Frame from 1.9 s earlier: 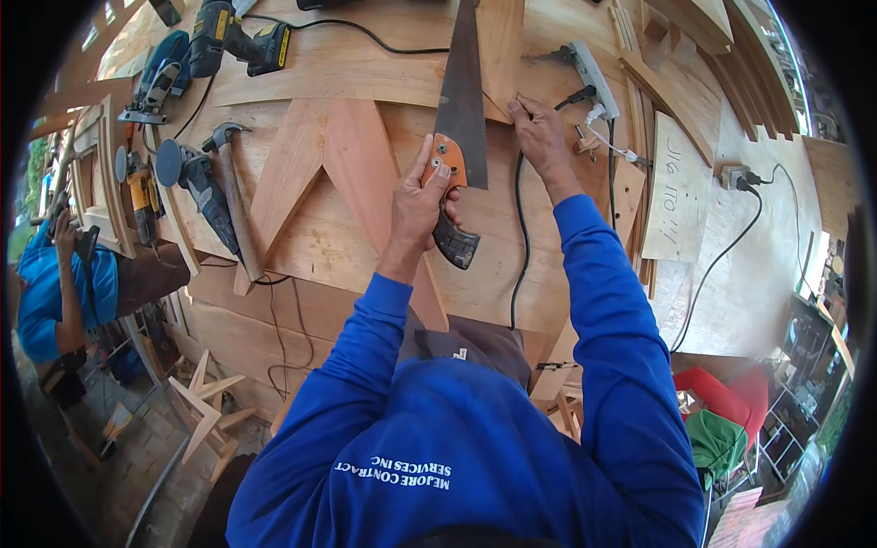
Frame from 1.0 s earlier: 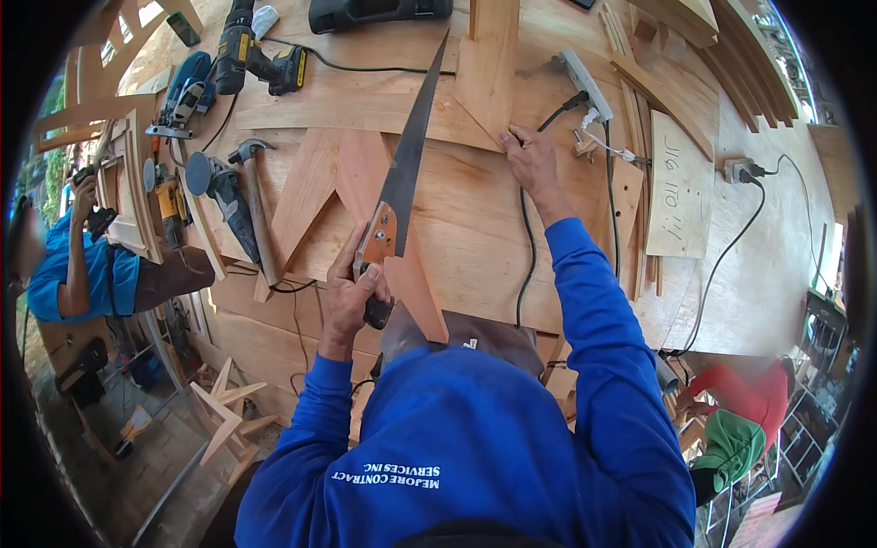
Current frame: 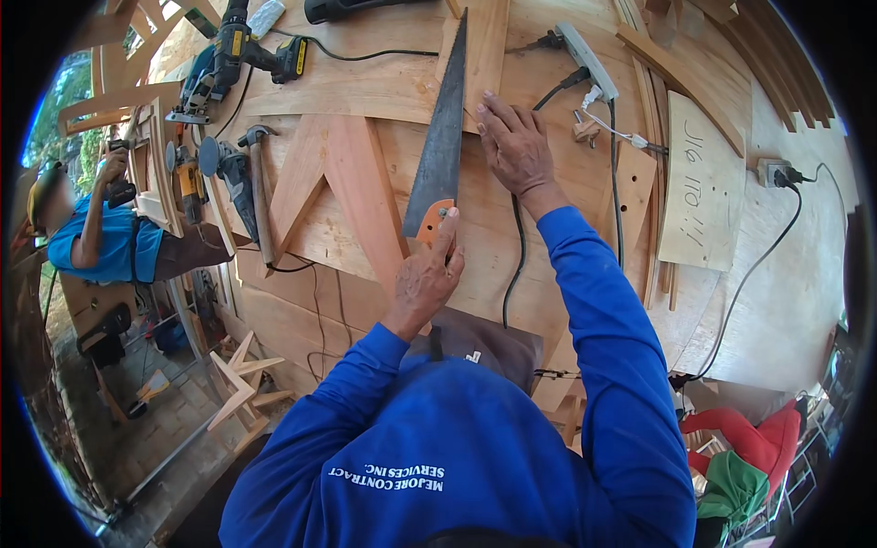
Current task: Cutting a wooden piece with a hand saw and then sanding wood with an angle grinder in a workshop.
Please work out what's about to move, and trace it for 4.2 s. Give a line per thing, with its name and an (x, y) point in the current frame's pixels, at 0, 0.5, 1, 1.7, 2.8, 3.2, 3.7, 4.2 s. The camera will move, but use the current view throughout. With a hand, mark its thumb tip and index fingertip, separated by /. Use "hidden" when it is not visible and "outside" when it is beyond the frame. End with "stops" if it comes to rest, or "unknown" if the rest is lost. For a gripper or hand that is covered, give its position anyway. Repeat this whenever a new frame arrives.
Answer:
hand saw with orange and black handle: (440, 158) (440, 142) (451, 93) (442, 112) (418, 159) (393, 169) (415, 162) (434, 162)
left hand: (456, 254)/(447, 213) (460, 221)/(454, 179) (460, 192)/(456, 148) (450, 203)/(448, 159) (423, 257)/(418, 214) (380, 279)/(365, 215) (382, 254)/(392, 203) (403, 249)/(410, 203)
right hand: (487, 127)/(484, 108) (483, 127)/(481, 109) (486, 127)/(483, 109) (488, 124)/(485, 108) (492, 125)/(489, 108) (497, 125)/(493, 108) (503, 124)/(511, 93) unknown

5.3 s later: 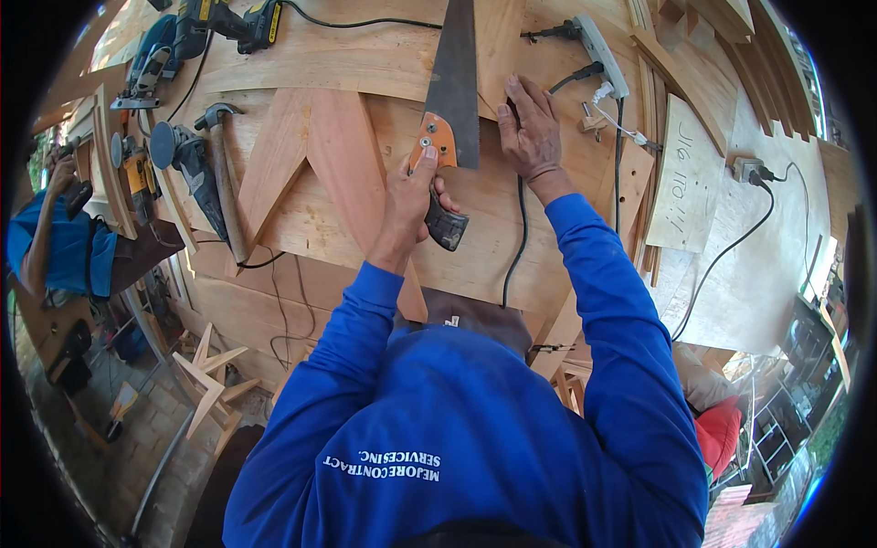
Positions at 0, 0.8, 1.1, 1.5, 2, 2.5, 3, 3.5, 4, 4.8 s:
hand saw with orange and black handle: (451, 110) (427, 113) (451, 113) (446, 103) (449, 99) (460, 98) (447, 118) (392, 116) (336, 142) (387, 140)
thin wooden strip: outside outside outside outside outside outside outside outside (652, 43) (706, 278)
left hand: (429, 152)/(435, 168) (410, 164)/(417, 179) (441, 165)/(444, 177) (430, 158)/(434, 168) (440, 154)/(447, 165) (443, 165)/(450, 176) (437, 178)/(440, 190) (369, 166)/(373, 177) (319, 191)/(327, 202) (326, 206)/(325, 211)
right hand: (500, 106)/(508, 77) (484, 101)/(489, 72) (515, 115)/(519, 85) (508, 105)/(513, 75) (508, 107)/(511, 78) (510, 111)/(514, 84) (506, 106)/(511, 79) (507, 104)/(515, 83) outside (669, 270)/(673, 262)

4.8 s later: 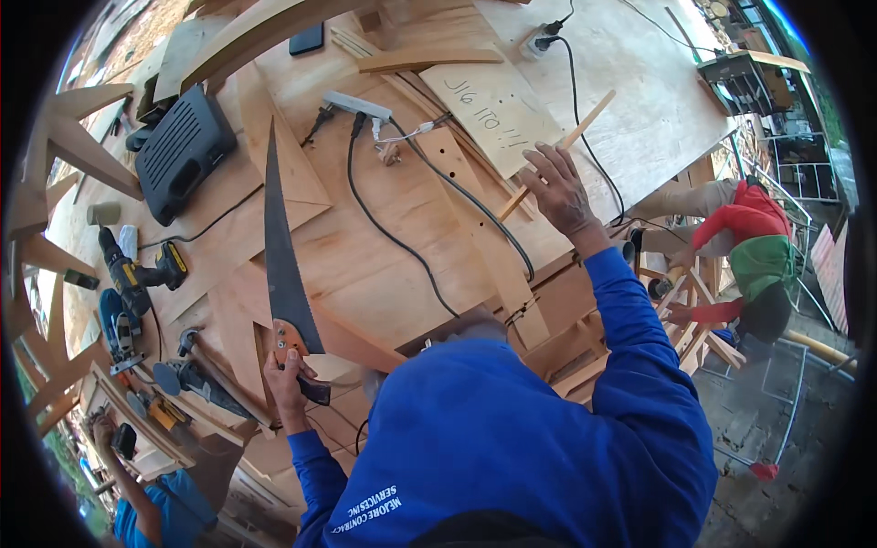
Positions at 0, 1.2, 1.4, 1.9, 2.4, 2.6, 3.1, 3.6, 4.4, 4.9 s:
hand saw with orange and black handle: (286, 281) (509, 99) stops
thin wooden strip: (559, 152) (482, 129) (422, 156) (474, 146) hidden hidden hidden hidden hidden hidden
blue angle grinder with sanding disc: (203, 385) (203, 385) (203, 385) (203, 385) (203, 385) (203, 385) (206, 385) (224, 443) (245, 366) (283, 361)
left hand: (289, 347)/(293, 351) (470, 175)/(488, 183) (454, 177)/(466, 181) (325, 295)/(321, 286) (253, 347)/(226, 352) (258, 344)/(234, 349) (219, 375)/(217, 385) (239, 439)/(239, 424) (268, 359)/(254, 322) (274, 392)/(302, 342)
right hand: (533, 179)/(525, 171) (514, 235)/(507, 234) (492, 234)/(482, 233) (521, 165)/(494, 158) (383, 355)/(354, 334) (372, 360)/(338, 335) (371, 351)/(340, 331) (337, 340)/(321, 314) (316, 382)/(307, 331) (292, 290)/(276, 320)

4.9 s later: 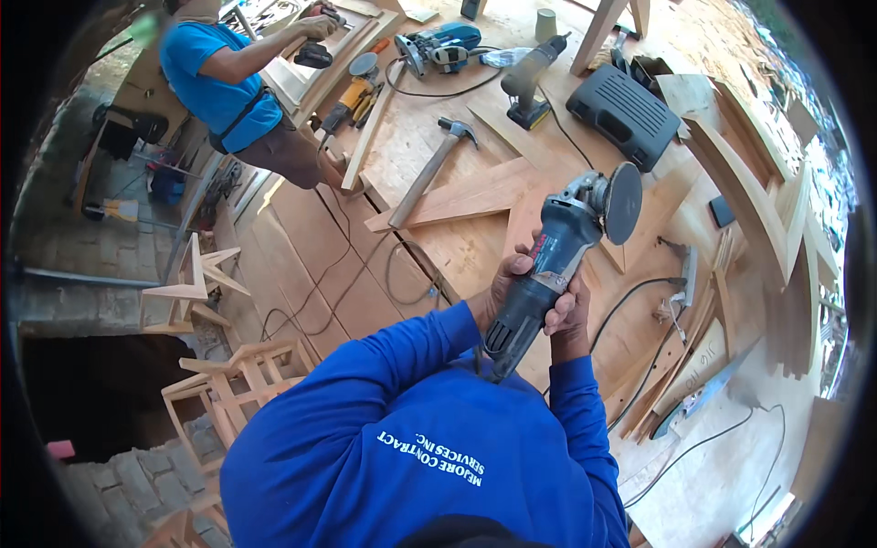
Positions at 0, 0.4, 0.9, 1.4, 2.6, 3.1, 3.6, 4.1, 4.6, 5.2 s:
blue angle grinder with sanding disc: (551, 263) (577, 258) (582, 255) (583, 259) (586, 268) (517, 207) (458, 213) (471, 210) (475, 209) (484, 202)
left hand: (520, 255)/(578, 284) (547, 263)/(587, 299) (559, 252)/(604, 286) (557, 257)/(603, 288) (568, 258)/(602, 292) (527, 246)/(525, 228) (465, 244)/(457, 228) (474, 240)/(463, 225) (475, 232)/(464, 218) (486, 228)/(478, 214)
right hand: (577, 254)/(540, 237) (594, 266)/(565, 231) (629, 249)/(586, 220) (631, 244)/(583, 213) (627, 253)/(584, 235) (478, 295)/(487, 283) (498, 302)/(519, 267) (506, 311)/(532, 272) unknown

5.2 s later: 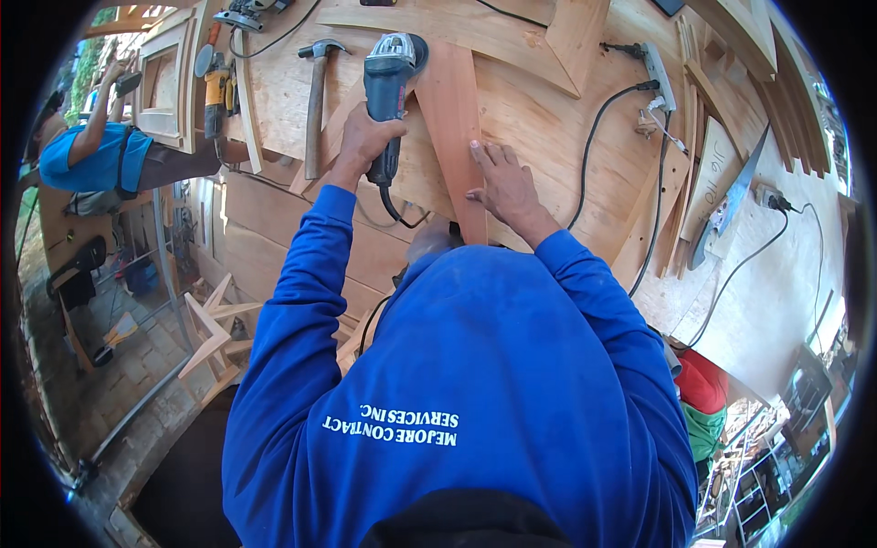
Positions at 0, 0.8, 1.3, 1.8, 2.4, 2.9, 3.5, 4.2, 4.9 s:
blue angle grinder with sanding disc: (386, 101) (403, 105) (454, 81) (415, 108) (474, 83) (488, 87) (515, 102) (496, 80) (509, 93)
left hand: (404, 125)/(391, 115) (415, 133)/(404, 120) (463, 109)/(450, 95) (438, 142)/(430, 125) (487, 114)/(470, 96) (493, 118)/(475, 99) (514, 134)/(498, 110) (508, 120)/(492, 98) (506, 122)/(497, 101)
right hand: (475, 195)/(479, 143) (478, 187)/(482, 142) (551, 108)/(566, 75) (524, 76)/(534, 35) (571, 119)/(591, 96) (571, 132)/(594, 111) (596, 135)/(610, 121) stops

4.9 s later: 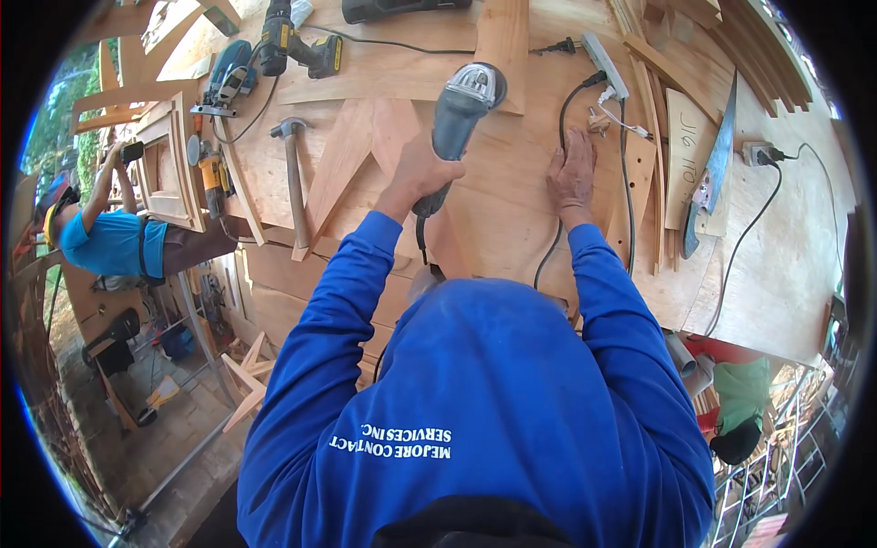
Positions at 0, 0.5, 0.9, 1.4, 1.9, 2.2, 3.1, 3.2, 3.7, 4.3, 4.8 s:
blue angle grinder with sanding disc: (454, 133) (445, 66) (458, 63) (465, 65) (454, 87) (474, 62) (423, 139) (456, 132) (351, 159) (362, 205) (507, 163)
left hand: (456, 163)/(446, 143) (453, 91)/(445, 79) (468, 91)/(458, 79) (477, 93)/(463, 84) (467, 111)/(449, 101) (485, 80)/(469, 73) (440, 163)/(425, 152) (462, 162)/(446, 151) (378, 172)/(367, 167) (385, 230)/(369, 219) (487, 199)/(477, 176)

